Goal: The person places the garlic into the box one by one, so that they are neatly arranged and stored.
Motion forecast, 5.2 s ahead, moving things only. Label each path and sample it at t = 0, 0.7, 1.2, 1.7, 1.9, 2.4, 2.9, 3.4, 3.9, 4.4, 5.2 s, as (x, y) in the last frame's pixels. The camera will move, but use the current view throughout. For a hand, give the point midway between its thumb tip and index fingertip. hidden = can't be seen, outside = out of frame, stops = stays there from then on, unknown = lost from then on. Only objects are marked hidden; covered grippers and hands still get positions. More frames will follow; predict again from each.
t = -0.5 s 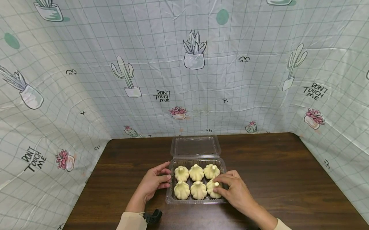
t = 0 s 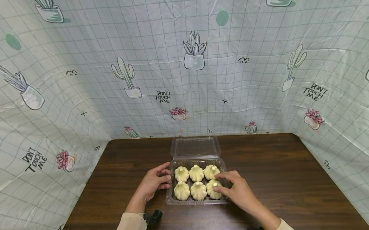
right hand: (214, 181) (224, 157) (221, 156) (222, 155) (222, 156) (222, 158) (222, 162) (224, 164) (225, 163) (226, 171) (230, 185)

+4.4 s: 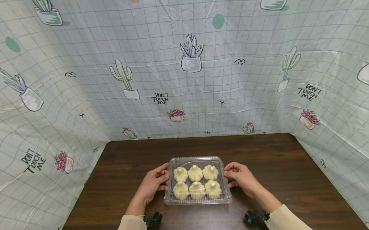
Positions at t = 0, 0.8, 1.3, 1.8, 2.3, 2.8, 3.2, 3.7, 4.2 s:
left hand: (171, 168) (170, 166) (170, 166) (170, 165) (169, 176) (170, 192) (172, 197) (173, 197) unknown
right hand: (224, 171) (228, 185) (227, 189) (226, 194) stops

